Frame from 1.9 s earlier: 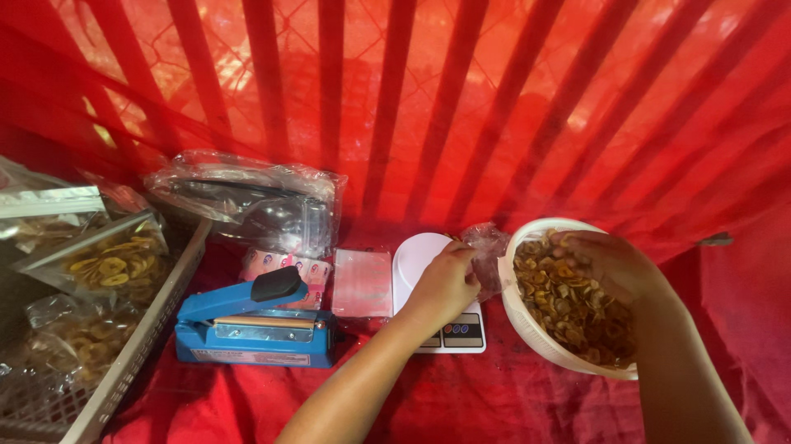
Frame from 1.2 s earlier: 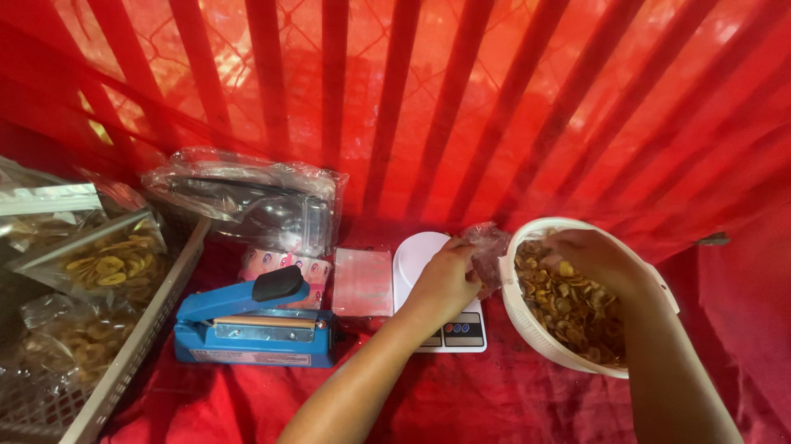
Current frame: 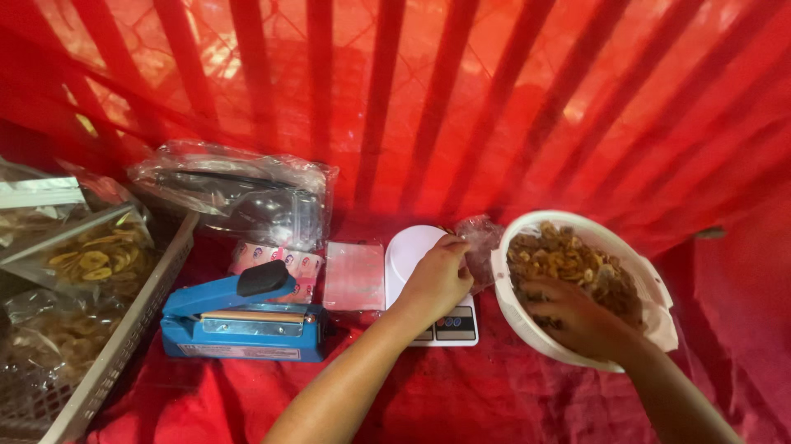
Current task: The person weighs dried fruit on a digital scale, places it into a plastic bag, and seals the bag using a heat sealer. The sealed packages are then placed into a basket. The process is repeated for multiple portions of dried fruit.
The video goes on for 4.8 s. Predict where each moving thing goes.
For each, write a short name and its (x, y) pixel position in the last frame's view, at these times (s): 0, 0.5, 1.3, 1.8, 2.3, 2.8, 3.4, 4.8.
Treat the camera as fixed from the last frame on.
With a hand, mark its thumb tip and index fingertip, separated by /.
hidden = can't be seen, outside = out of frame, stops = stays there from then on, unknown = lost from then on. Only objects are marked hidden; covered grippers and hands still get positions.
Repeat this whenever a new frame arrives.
right hand: (536, 328)/(517, 310) (577, 290)/(573, 276) (579, 285)/(573, 272) (550, 255)/(550, 249) (540, 288)/(541, 273) (570, 261)/(570, 260) (528, 277)/(525, 252) (572, 290)/(577, 280)

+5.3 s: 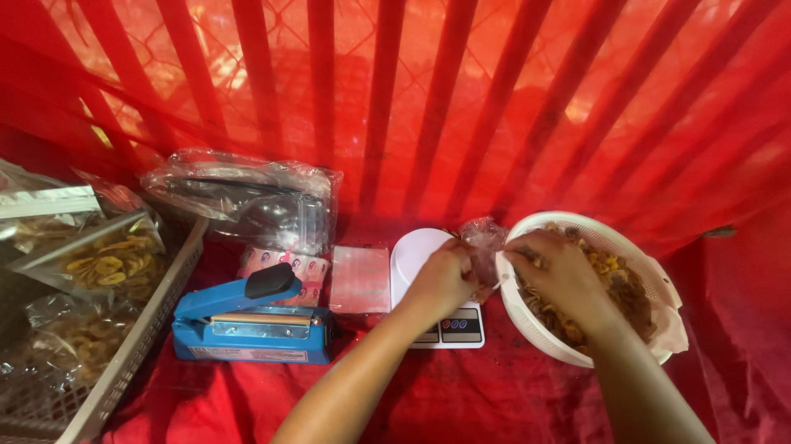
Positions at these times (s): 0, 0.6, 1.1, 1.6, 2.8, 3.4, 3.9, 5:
small clear plastic bag of banana chips: (477, 273) (472, 266) (475, 268) (471, 265) (437, 264) stops
left hand: (475, 281)/(475, 267) (464, 270)/(473, 243) (472, 272)/(477, 250) (472, 277)/(477, 247) (425, 290)/(433, 279) (423, 290)/(439, 275) (437, 311)/(453, 295) (407, 292)/(415, 270)
right hand: (509, 257)/(506, 248) (553, 280)/(559, 279) (560, 277)/(571, 281) (534, 248)/(531, 243) (455, 273)/(461, 264) (586, 252)/(581, 240) (554, 289)/(551, 276) (463, 291)/(465, 282)

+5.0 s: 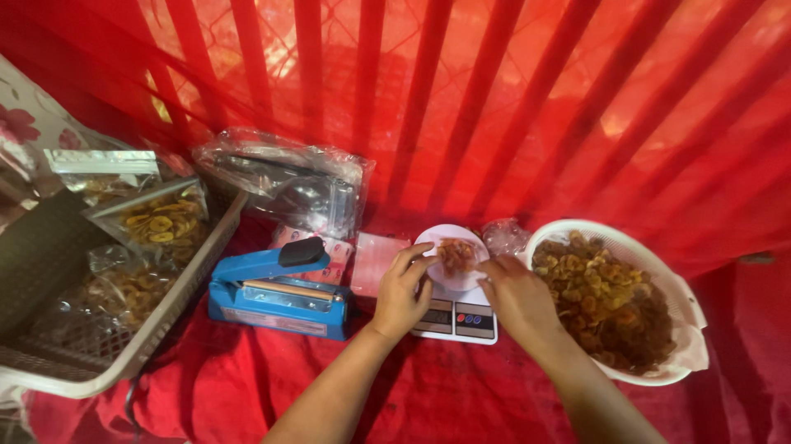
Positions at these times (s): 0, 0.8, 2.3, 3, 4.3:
left hand: (427, 280)/(436, 259) (427, 284)/(438, 268) (421, 281)/(434, 267) (422, 279)/(433, 266) (441, 307)/(459, 293)
right hand: (480, 284)/(483, 276) (574, 288)/(559, 276) (565, 280)/(558, 273) (526, 308)/(520, 312) (502, 327)/(488, 311)

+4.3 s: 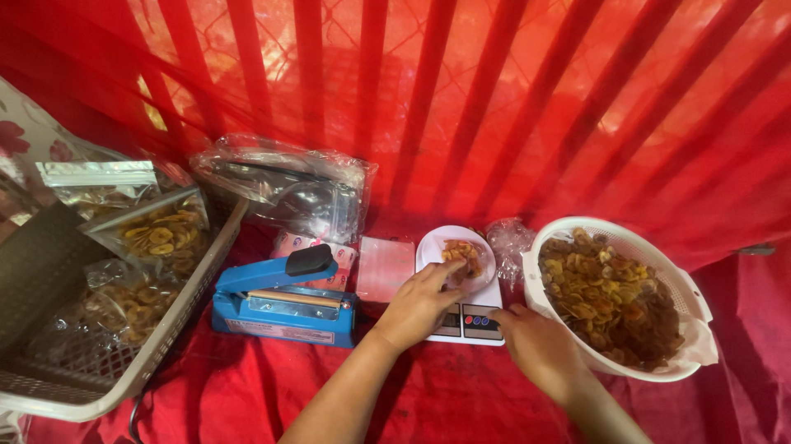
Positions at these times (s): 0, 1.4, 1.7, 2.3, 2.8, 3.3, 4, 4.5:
small clear plastic bag of banana chips: (461, 259) (479, 225) (462, 209) (491, 213) (466, 208) (472, 208) (503, 228) (488, 234)
left hand: (447, 309)/(464, 295) (462, 219)/(460, 211) (455, 199)/(447, 172) (462, 201)/(470, 201) (439, 199)/(449, 199) (437, 204)/(446, 204) (478, 207)/(483, 203) (464, 200)/(473, 205)
right hand: (509, 328)/(494, 311) (526, 216)/(521, 193) (488, 208)/(482, 197) (528, 206)/(522, 203) (502, 207)/(498, 202) (508, 212)/(502, 210) (540, 205)/(525, 202) (534, 209)/(520, 206)

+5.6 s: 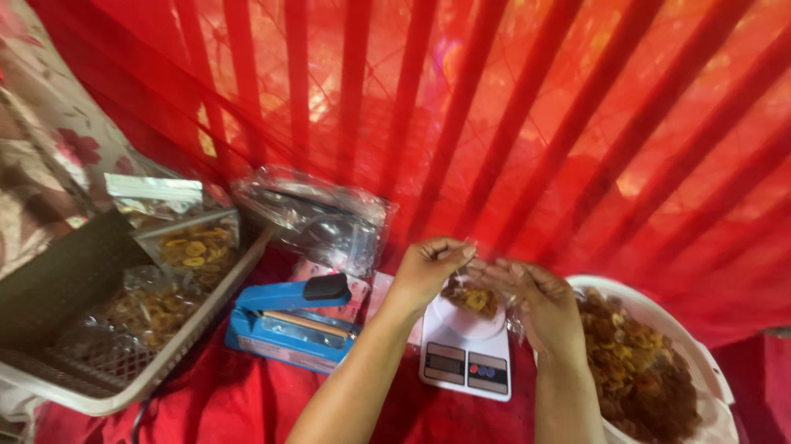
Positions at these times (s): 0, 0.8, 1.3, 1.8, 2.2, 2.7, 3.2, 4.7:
small clear plastic bag of banana chips: (475, 290) (289, 341) (277, 344) (281, 336) (285, 335) (286, 336) (277, 337) (272, 339)
left hand: (469, 251)/(475, 252) (280, 369)/(278, 346) (285, 360)/(275, 336) (282, 359)/(269, 340) (282, 351)/(274, 340) (283, 351)/(269, 333) (288, 350)/(264, 333) (287, 354)/(254, 334)
right hand: (519, 270)/(504, 264) (299, 334)/(286, 323) (300, 357)/(279, 349) (311, 370)/(288, 349) (316, 371)/(293, 352) (322, 368)/(299, 340) (291, 346)/(271, 312) (291, 338)/(267, 314)

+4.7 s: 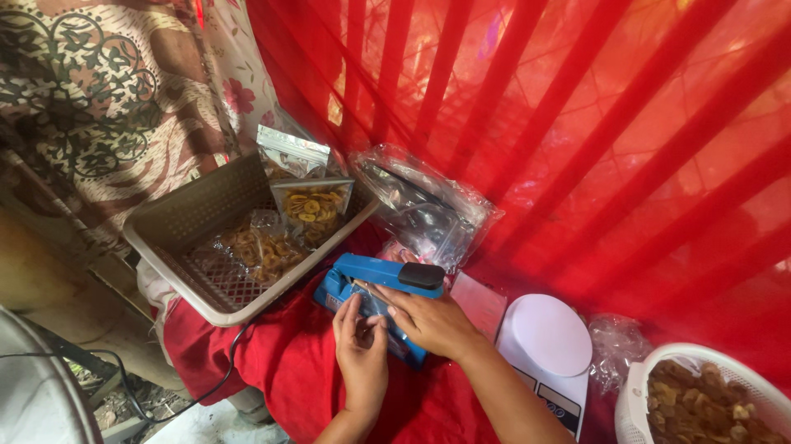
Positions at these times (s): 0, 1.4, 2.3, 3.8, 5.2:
right hand: (393, 310)/(377, 281) (383, 305)/(371, 282) (415, 329)/(399, 297) (420, 341)/(411, 314) (413, 327)/(404, 305)

